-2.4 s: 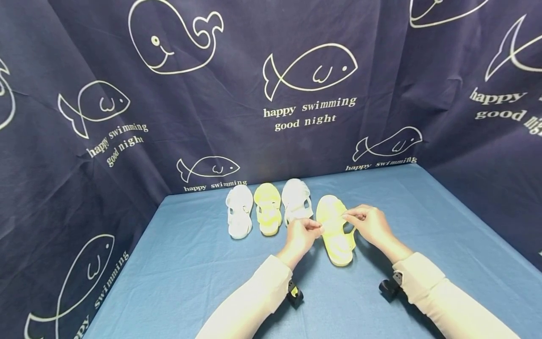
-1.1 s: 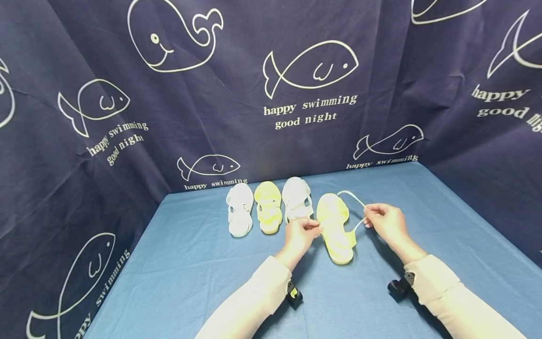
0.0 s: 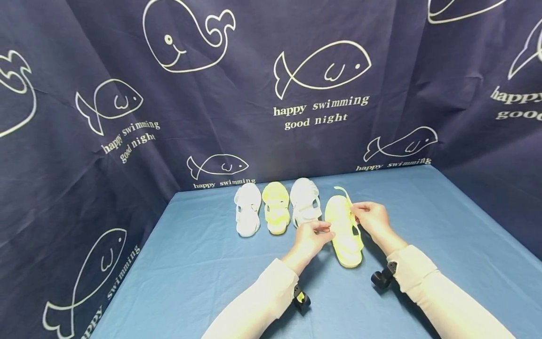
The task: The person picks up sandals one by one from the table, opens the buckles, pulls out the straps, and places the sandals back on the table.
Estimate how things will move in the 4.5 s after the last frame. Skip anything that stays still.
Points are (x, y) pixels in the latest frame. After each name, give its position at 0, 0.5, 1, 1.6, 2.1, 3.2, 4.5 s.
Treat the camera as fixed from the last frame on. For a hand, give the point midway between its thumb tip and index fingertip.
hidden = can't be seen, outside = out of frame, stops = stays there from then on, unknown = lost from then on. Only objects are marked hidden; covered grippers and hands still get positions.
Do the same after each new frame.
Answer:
yellow sandal: (343, 231) (343, 231) (343, 231) (344, 231) (344, 231) (343, 228) (343, 214)
left hand: (338, 231) (340, 231) (341, 232) (337, 232) (340, 236) (347, 241) (349, 225)
right hand: (357, 208) (352, 210) (350, 210) (357, 212) (362, 222) (361, 237) (360, 220)

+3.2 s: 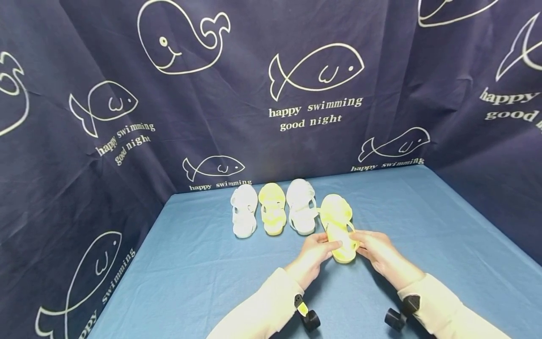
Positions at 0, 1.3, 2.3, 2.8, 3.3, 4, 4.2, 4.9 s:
yellow sandal: (339, 228) (338, 214) (337, 208) (337, 205) stops
left hand: (343, 240) (344, 225) (340, 217) (341, 213) (342, 211) (349, 218) (352, 223) (315, 201)
right hand: (356, 236) (355, 220) (354, 211) (352, 208) (352, 205) (357, 196) (357, 190) (338, 187)

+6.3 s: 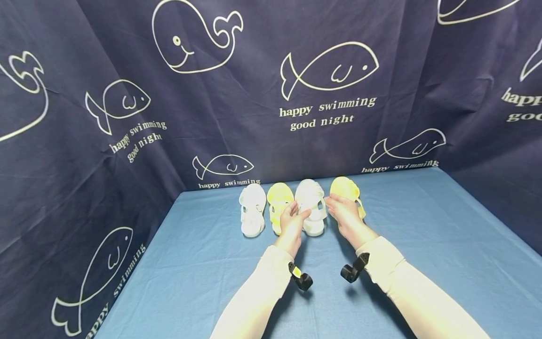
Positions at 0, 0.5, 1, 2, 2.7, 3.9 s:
white sandal: (311, 207) (311, 207) (311, 208) (313, 214) (315, 221) (318, 232)
left hand: (308, 207) (309, 209) (310, 211) (314, 219) (316, 228) (317, 239)
right hand: (334, 197) (329, 204) (330, 209) (332, 216) (334, 224) (337, 237)

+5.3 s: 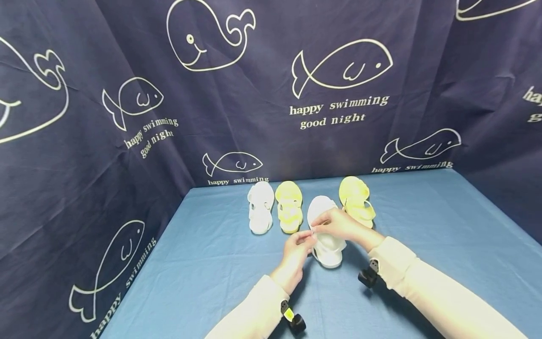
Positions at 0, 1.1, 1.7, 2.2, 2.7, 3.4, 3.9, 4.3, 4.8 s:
right hand: (318, 228) (327, 236) stops

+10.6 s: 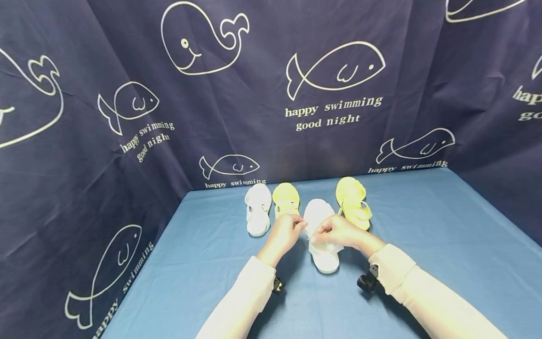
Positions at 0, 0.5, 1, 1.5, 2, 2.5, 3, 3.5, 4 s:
left hand: (312, 224) (319, 236) (318, 236) (317, 235) stops
right hand: (320, 240) (320, 237) (319, 235) (322, 236) (325, 235) (328, 233) (330, 230) (334, 232) (339, 230)

